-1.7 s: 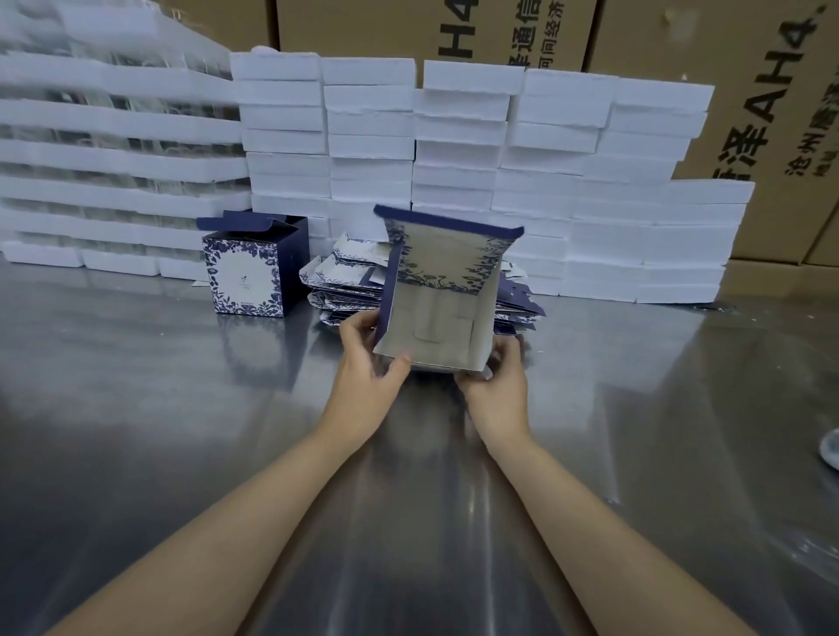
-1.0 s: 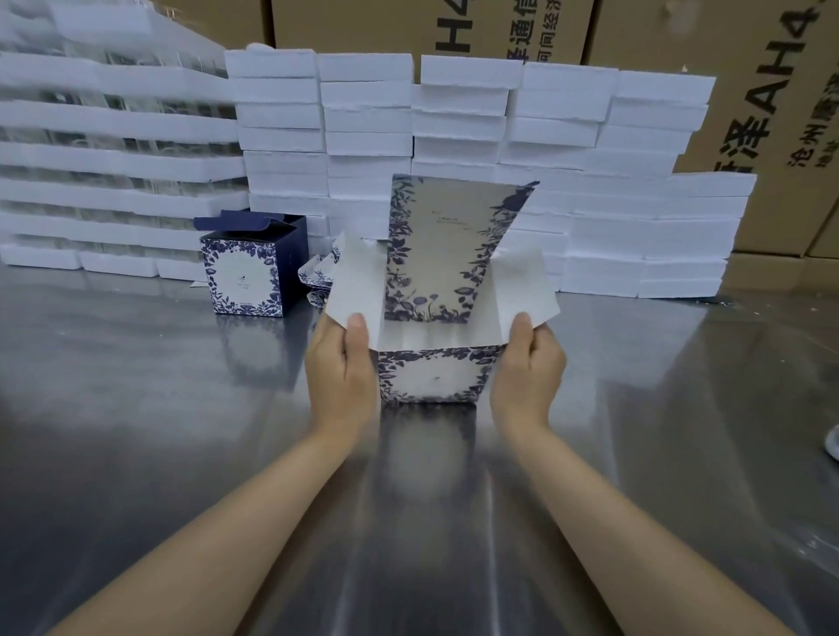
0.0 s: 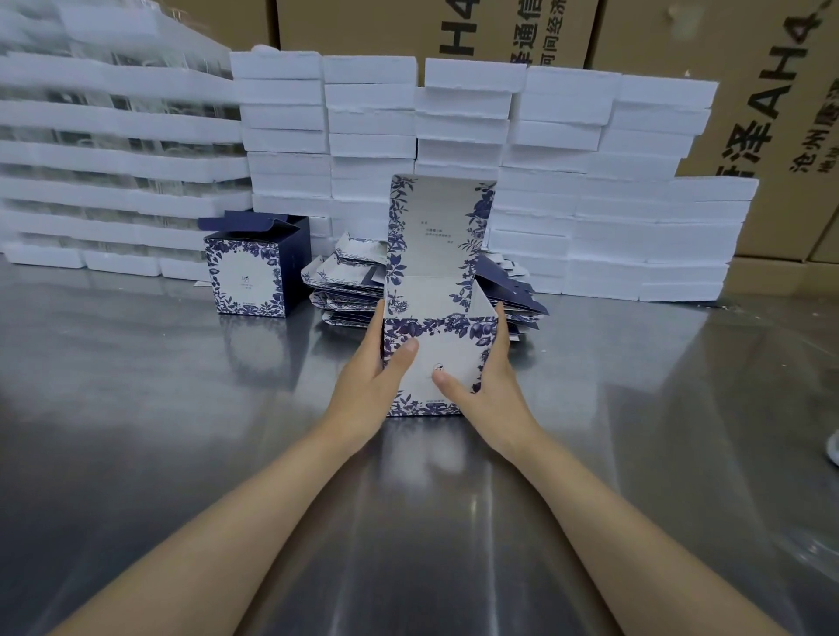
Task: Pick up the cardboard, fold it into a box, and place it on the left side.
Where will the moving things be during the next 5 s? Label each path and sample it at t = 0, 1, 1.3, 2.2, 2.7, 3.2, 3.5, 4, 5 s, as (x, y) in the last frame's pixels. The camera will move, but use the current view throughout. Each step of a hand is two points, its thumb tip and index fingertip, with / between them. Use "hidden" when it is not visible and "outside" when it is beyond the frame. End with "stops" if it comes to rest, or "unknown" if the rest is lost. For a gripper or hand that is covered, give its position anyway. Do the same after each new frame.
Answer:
navy floral cardboard box: (439, 357) (443, 369) (434, 376) (452, 376) (446, 377) (464, 388) (473, 399) (466, 395) (450, 404)
left hand: (414, 337)/(391, 293) (386, 326)/(401, 331) (401, 331)/(395, 313) (368, 308)/(359, 270) (406, 322)/(382, 283) (405, 335)/(396, 292) (423, 331)/(425, 288) (418, 334)/(420, 345) (370, 316)/(398, 360)
right hand: (432, 369)/(492, 298) (461, 352)/(492, 345) (457, 350)/(481, 337) (519, 297)/(519, 283) (479, 318)/(480, 262) (520, 263)/(525, 244) (527, 268)/(507, 244) (519, 318)/(523, 264) (485, 308)/(501, 327)

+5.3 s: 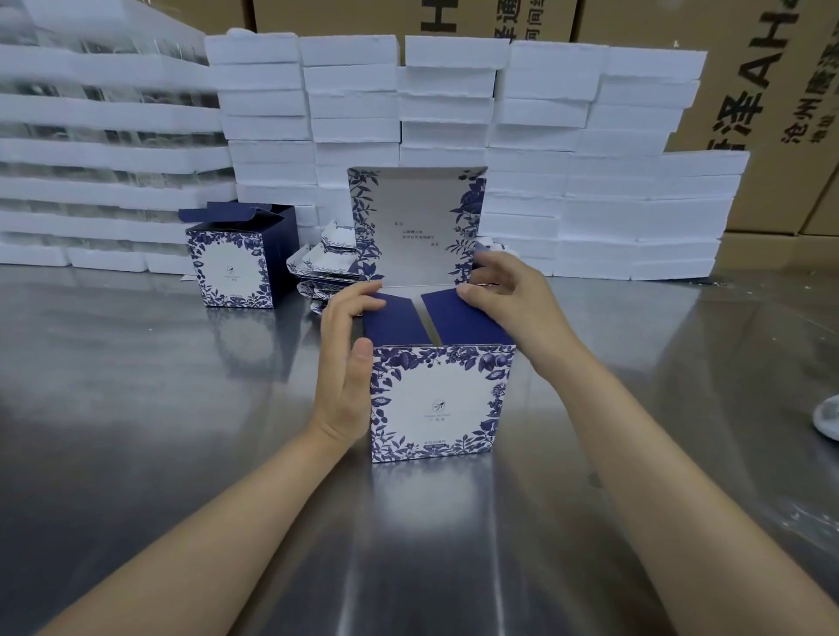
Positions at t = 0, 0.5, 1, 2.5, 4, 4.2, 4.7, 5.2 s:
navy floral cardboard box: (439, 384) (439, 363) (437, 350) (455, 345) (460, 342) (463, 342) (435, 343) (412, 341)
left hand: (365, 316)/(388, 300) (393, 332)/(364, 290) (398, 333)/(372, 283) (417, 349)/(401, 282) (410, 350)/(405, 281) (413, 350)/(404, 281) (403, 336)/(405, 293) (373, 308)/(389, 298)
right hand: (459, 287)/(465, 254) (461, 259)/(436, 294) (432, 300)/(426, 289) (435, 286)/(432, 295) (452, 259)/(445, 273) (500, 249)/(493, 277) (452, 287)/(452, 284) (452, 314)/(439, 296)

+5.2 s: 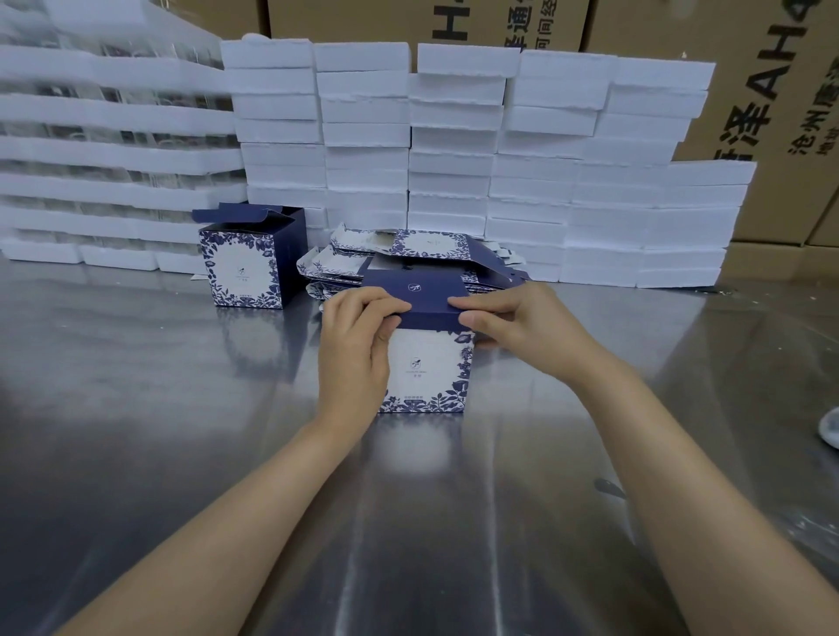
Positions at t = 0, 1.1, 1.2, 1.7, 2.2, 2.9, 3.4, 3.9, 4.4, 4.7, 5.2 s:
navy floral cardboard box: (422, 344) (218, 286) (214, 285) (219, 286) (235, 292) (369, 332) (393, 350) (412, 357) (425, 371) (381, 361) (236, 311)
left hand: (385, 310)/(401, 301) (263, 301)/(232, 253) (259, 305)/(221, 254) (264, 320)/(221, 263) (252, 296)/(239, 258) (337, 277)/(361, 271) (414, 291)/(394, 277) (434, 312)/(430, 281) (463, 372)/(452, 302) (431, 340)/(403, 272) (272, 285)/(276, 263)
right hand: (462, 317)/(450, 299) (378, 410)/(352, 409) (378, 409)/(348, 408) (386, 403)/(360, 404) (398, 385)/(369, 383) (472, 289)/(476, 264) (435, 314)/(422, 297) (453, 300)/(448, 262) (457, 292)/(464, 285) (475, 333)/(462, 331) (467, 334)/(452, 331)

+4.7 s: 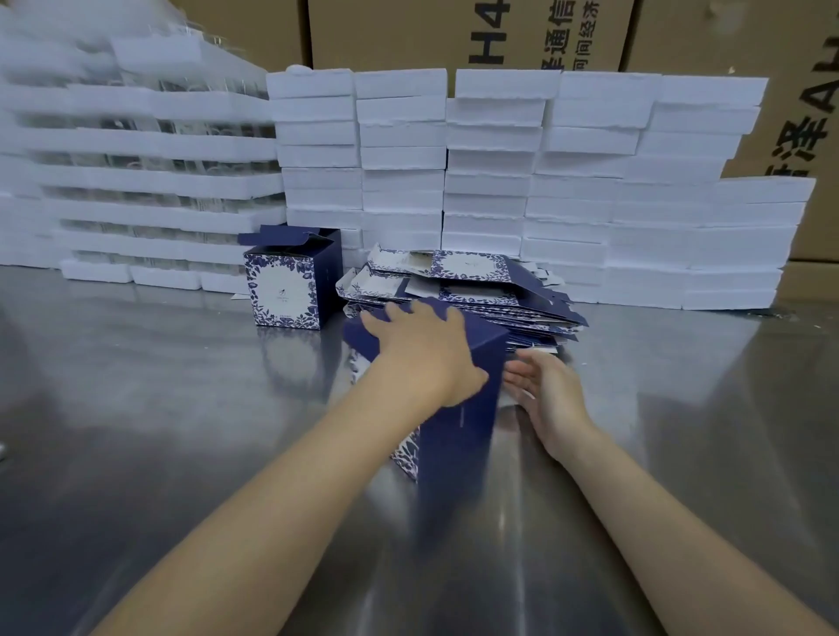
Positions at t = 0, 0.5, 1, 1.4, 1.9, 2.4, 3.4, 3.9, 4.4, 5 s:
navy floral cardboard box: (430, 391) (284, 335) (268, 309) stops
navy floral cardboard box: (469, 266) (469, 266) (469, 266) (469, 266) (469, 266) (475, 274) (516, 229) (495, 298) (491, 402) (505, 367)
left hand: (480, 369)/(449, 298) (318, 309)/(321, 287) (308, 327)/(309, 276) (439, 383)/(440, 330) (507, 424)/(510, 388) (499, 405)/(496, 373) (491, 384)/(478, 353) (457, 327)/(456, 335) (410, 344)/(460, 372) (443, 361)/(455, 361)
right hand: (522, 360)/(508, 358) (513, 361)/(497, 357) (496, 376)/(478, 373) (503, 371)/(482, 373) (527, 336)/(537, 312) (497, 332)/(492, 301) (573, 279)/(570, 254) (652, 239)/(626, 219) (457, 381)/(468, 357) (586, 316)/(571, 282)

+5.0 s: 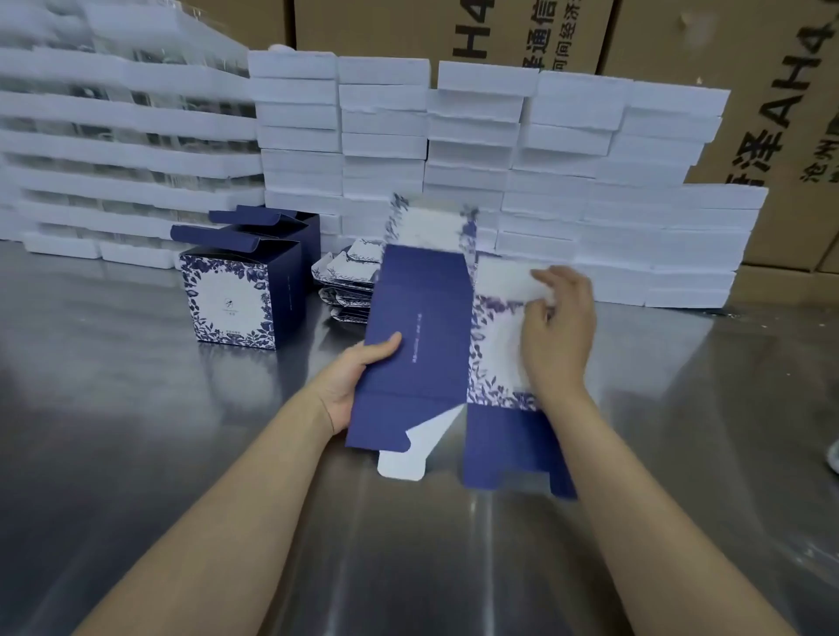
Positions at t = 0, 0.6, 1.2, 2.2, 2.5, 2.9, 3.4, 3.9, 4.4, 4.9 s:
navy floral cardboard box: (465, 348) (397, 311) (431, 319) (445, 294) (462, 303) (410, 293) (400, 291) (430, 294) (414, 304) (465, 315)
left hand: (409, 342)/(421, 343) (318, 298)/(379, 295) (380, 310)/(401, 287) (389, 316)/(393, 341) (420, 334)/(416, 337) (343, 301)/(349, 301) (335, 302)/(342, 299) (371, 310)/(370, 292) (368, 315)/(367, 298) (433, 339)/(432, 288)
right hand: (545, 303)/(533, 271) (443, 342)/(463, 298) (452, 320)/(451, 290) (481, 316)/(468, 311) (501, 324)/(495, 318) (487, 315)/(512, 321) (477, 368)/(452, 308) (463, 330)/(476, 308) (480, 304)/(451, 268) (493, 239)/(513, 279)

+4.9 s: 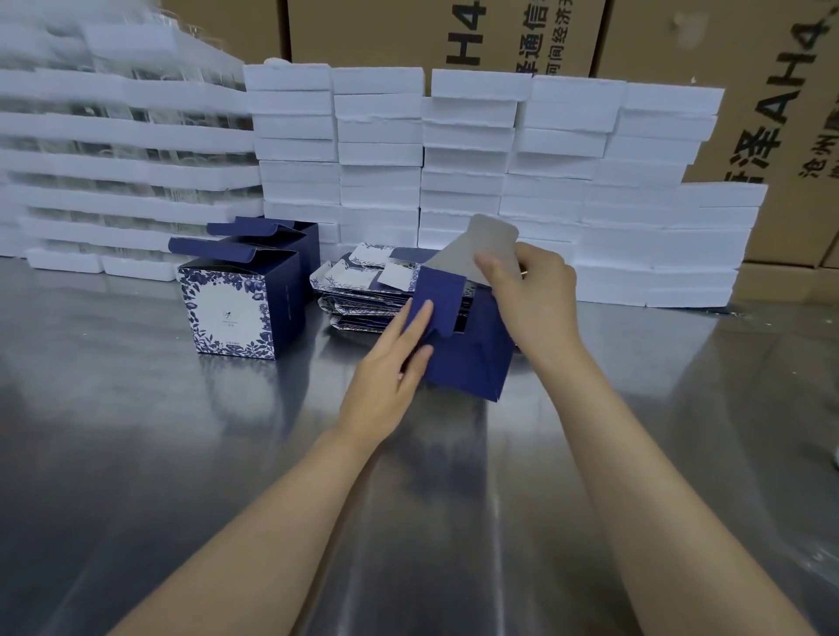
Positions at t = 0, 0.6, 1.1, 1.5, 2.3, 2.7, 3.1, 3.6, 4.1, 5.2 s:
navy floral cardboard box: (461, 321) (456, 324) (463, 323) (461, 317) (451, 323) (440, 306) (428, 307) (442, 302) (423, 313) (437, 359)
left hand: (431, 346)/(428, 295) (435, 368)/(424, 301) (442, 367)/(435, 307) (452, 367)/(436, 315) (440, 355)/(405, 294) (402, 345)/(399, 285) (389, 325)/(366, 281) (406, 327)/(399, 284) (369, 310)/(392, 314) (388, 319)/(405, 306)
right hand: (487, 245)/(509, 284) (472, 273)/(459, 279) (460, 324)/(456, 265) (475, 316)/(456, 259) (504, 266)/(494, 295) (471, 273)/(471, 281) (452, 296)/(471, 298) (459, 336)/(480, 318) (467, 325)/(461, 314) (486, 310)/(455, 311)

